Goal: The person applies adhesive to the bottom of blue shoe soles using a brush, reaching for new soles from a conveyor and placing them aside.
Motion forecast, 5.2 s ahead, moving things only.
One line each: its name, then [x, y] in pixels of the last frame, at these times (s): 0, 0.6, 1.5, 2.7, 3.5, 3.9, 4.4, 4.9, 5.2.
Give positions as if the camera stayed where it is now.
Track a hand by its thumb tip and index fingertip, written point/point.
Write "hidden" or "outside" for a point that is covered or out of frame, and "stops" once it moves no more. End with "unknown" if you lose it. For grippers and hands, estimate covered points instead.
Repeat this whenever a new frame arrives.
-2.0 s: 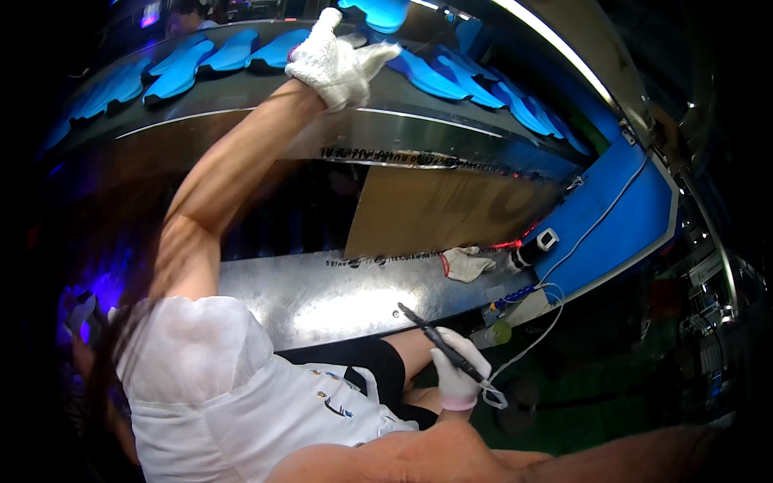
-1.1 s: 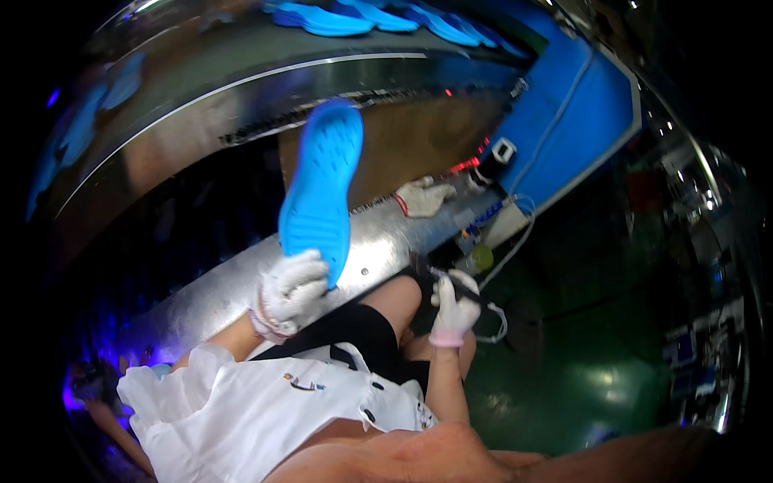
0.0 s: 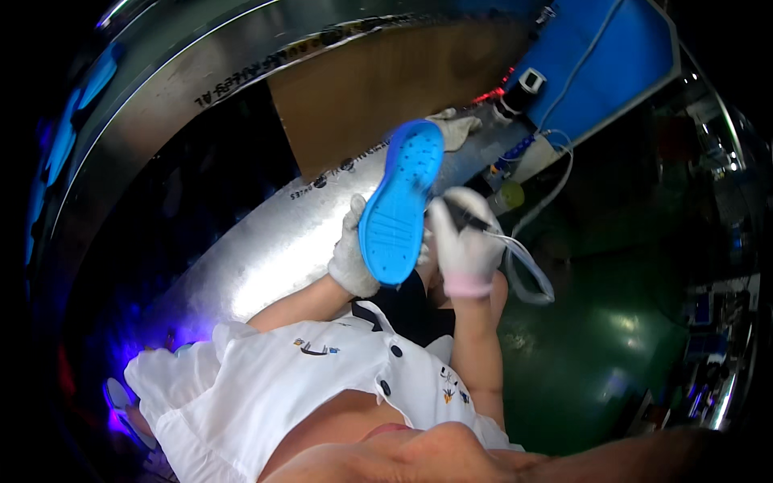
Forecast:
black adhesive brush with tube: [459, 214] [456, 223] [415, 243] [417, 283] [428, 277] [436, 244] [440, 228] [473, 223] [483, 224]
blue shoe sole: [401, 202] [406, 209] [409, 196] [388, 211] [377, 171] outside stops
blue shoe sole: hidden hidden hidden hidden hidden hidden [92, 71] [360, 176] [364, 220]
left hand: [346, 198]/[409, 208] [346, 200]/[412, 207] [365, 153]/[417, 181] [378, 158]/[403, 157] [338, 103]/[404, 145] [308, 8]/[339, 24] [118, 67]/[112, 66] [360, 260]/[369, 253] [352, 235]/[363, 229]
right hand: [419, 223]/[425, 215] [417, 232]/[427, 222] [394, 259]/[397, 245] [423, 275]/[418, 258] [414, 277]/[417, 258] [430, 252]/[436, 235] [439, 240]/[442, 222] [473, 231]/[479, 219] [482, 228]/[486, 218]

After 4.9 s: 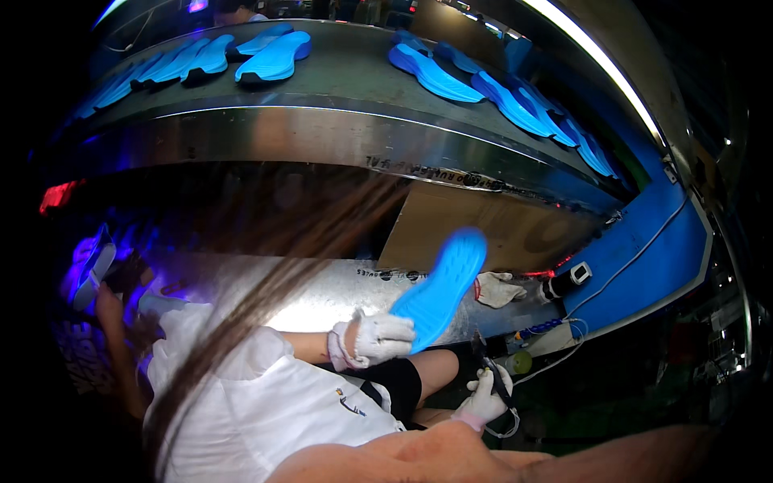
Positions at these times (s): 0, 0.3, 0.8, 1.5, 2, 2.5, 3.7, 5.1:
black adhesive brush with tube: [490, 367] [497, 371] [480, 351] [498, 347] [457, 351] [430, 364] [436, 380] [471, 376]
blue shoe sole: [440, 291] [416, 323] [434, 320] [468, 316] [458, 306] [458, 302] [460, 339] [457, 317]
left hand: [395, 349]/[407, 348] [396, 328]/[404, 329] [410, 308]/[438, 336] [419, 308]/[457, 346] [415, 297]/[459, 325] [413, 289]/[459, 312] [451, 301]/[458, 323] [440, 282]/[444, 290]
right hand: [487, 373]/[496, 366] [495, 374]/[502, 369] [474, 345]/[479, 344] [470, 338]/[482, 336] [456, 347]/[466, 342] [432, 360]/[442, 354] [422, 368]/[431, 358] [455, 381]/[463, 369]

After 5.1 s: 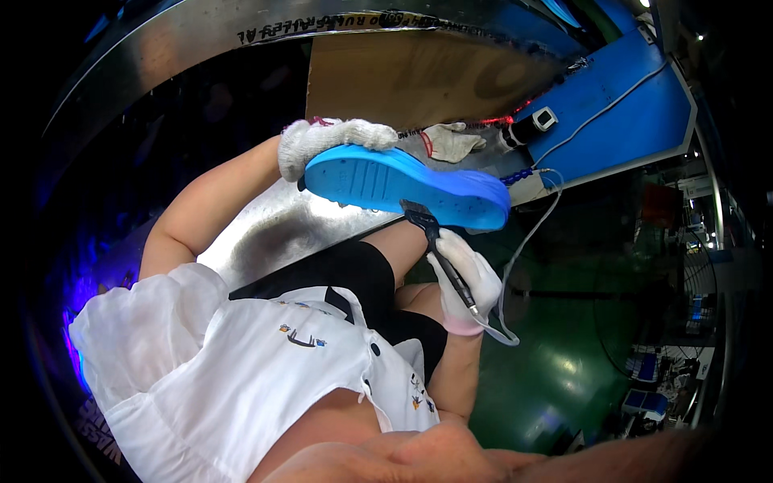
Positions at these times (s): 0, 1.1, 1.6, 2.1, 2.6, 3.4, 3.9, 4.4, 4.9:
black adhesive brush with tube: [442, 256] [429, 234] [464, 241] [459, 225] [437, 194] [366, 243] [381, 241] [371, 244] [390, 261]
blue shoe sole: hidden hidden outside [341, 179] [386, 206] [382, 175] [389, 173] [395, 214] [388, 221]
right hand: [424, 265]/[431, 250] [418, 239]/[428, 225] [449, 236]/[459, 230] [467, 227]/[467, 222] [417, 191]/[424, 191] [369, 233]/[377, 225] [371, 242]/[381, 230] [352, 259]/[357, 241] [371, 262]/[375, 247]

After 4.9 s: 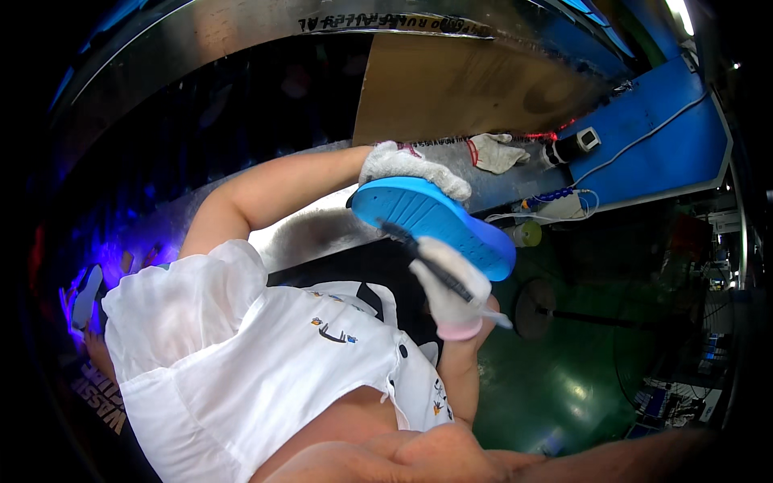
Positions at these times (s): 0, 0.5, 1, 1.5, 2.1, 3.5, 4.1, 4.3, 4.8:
black adhesive brush with tube: [432, 264] [415, 280] [433, 279] [470, 281] [459, 252] [498, 248] [451, 250] [449, 244] [477, 239]
blue shoe sole: [435, 225] [436, 209] [431, 188] [418, 150] outside stops
blue shoe sole: hidden hidden hidden hidden hidden [395, 173] [436, 180] [448, 201] [441, 188]
left hand: [450, 186]/[461, 198] [420, 179]/[456, 172] [423, 134]/[447, 143] [409, 78]/[438, 115] outside [362, 157]/[399, 187] [398, 170]/[443, 199] [400, 184]/[446, 206] [392, 170]/[453, 202]
right hand: [413, 263]/[420, 248] [414, 275]/[417, 260] [434, 276]/[441, 261] [452, 271]/[468, 257] [450, 261]/[462, 243] [507, 251]/[506, 244] [442, 238]/[451, 234] [445, 229]/[457, 224] [446, 239]/[462, 228]

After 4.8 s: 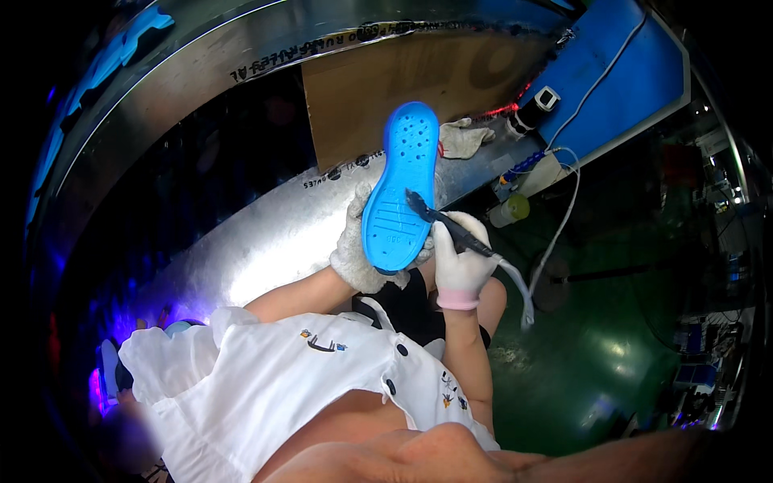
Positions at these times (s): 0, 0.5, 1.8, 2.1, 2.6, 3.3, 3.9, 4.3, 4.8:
black adhesive brush with tube: [449, 226] [410, 254] [416, 284] [426, 270] [463, 271] [454, 242] [482, 236] [469, 235] [418, 243]
blue shoe sole: [401, 187] [423, 184] [415, 206] [414, 200] [394, 185] hidden hidden hidden hidden
blue shoe sole: hidden hidden hidden hidden hidden [160, 11] [375, 206] [379, 191] [395, 183]
left hand: [353, 184]/[420, 197] [374, 154]/[429, 183] [394, 167]/[419, 175] [401, 158]/[419, 170] [366, 142]/[394, 154] [190, 18]/[171, 23] [379, 264]/[374, 254] [338, 181]/[388, 199] [348, 181]/[401, 184]
right hand: [419, 234]/[431, 219] [399, 252]/[406, 239] [415, 284]/[412, 272] [428, 273]/[429, 258] [451, 267]/[457, 250] [448, 248]/[455, 231] [478, 240]/[484, 230] [477, 237]/[478, 231] [408, 230]/[417, 220]

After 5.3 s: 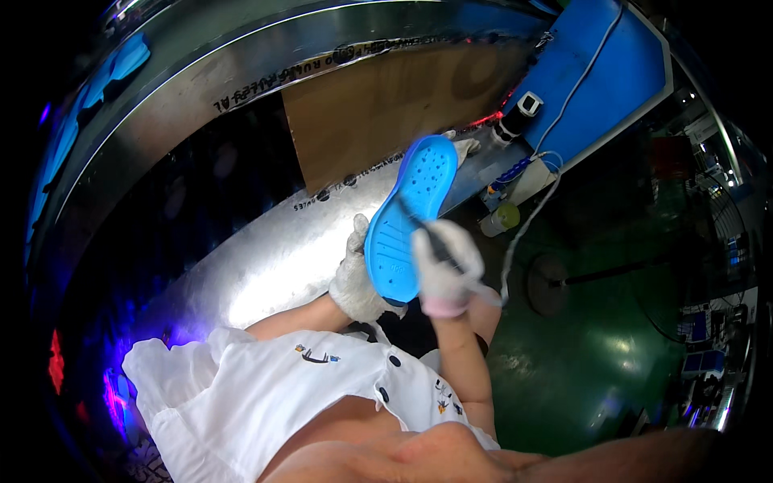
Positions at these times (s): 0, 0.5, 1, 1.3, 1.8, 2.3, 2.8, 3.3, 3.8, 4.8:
black adhesive brush with tube: [435, 242] [418, 253] [383, 292] [380, 294] [387, 276] [423, 265] [438, 273] [435, 273] [445, 257] [464, 243]
blue shoe sole: [409, 217] [401, 204] [412, 210] [415, 233] [410, 231] [399, 216] [392, 202] [343, 106] outside outside
blue shoe sole: [125, 65] [125, 65] [125, 65] [125, 65] [125, 65] [125, 65] [125, 65] [125, 65] [125, 65] [357, 212]
left hand: [353, 217]/[413, 226] [343, 199]/[401, 206] [363, 164]/[406, 196] [390, 174]/[409, 202] [397, 176]/[411, 202] [376, 183]/[407, 181] [368, 150]/[393, 170] [251, 80]/[345, 80] [220, 19]/outside [324, 215]/[358, 217]
right hand: [419, 237]/[426, 229] [392, 258]/[400, 247] [382, 284]/[378, 272] [378, 290]/[372, 276] [389, 280]/[387, 266] [407, 272]/[408, 256] [423, 273]/[426, 260] [420, 280]/[432, 262] [436, 261]/[441, 246] [475, 245]/[476, 238]

